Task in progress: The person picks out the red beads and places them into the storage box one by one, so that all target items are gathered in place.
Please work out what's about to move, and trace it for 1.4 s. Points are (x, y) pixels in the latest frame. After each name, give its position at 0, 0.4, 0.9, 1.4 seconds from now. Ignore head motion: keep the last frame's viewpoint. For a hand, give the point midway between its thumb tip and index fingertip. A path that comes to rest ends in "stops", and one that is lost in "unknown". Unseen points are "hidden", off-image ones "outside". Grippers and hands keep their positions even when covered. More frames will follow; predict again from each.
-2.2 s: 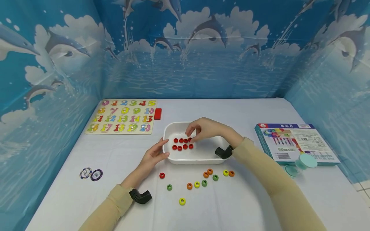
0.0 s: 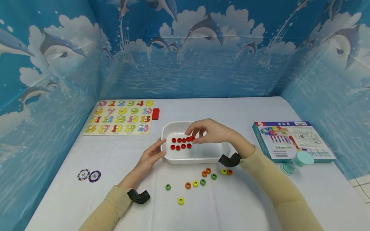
red bead: (192, 138) (194, 137) (194, 145) (194, 146)
right hand: (195, 140) (198, 137) (198, 144) (206, 135)

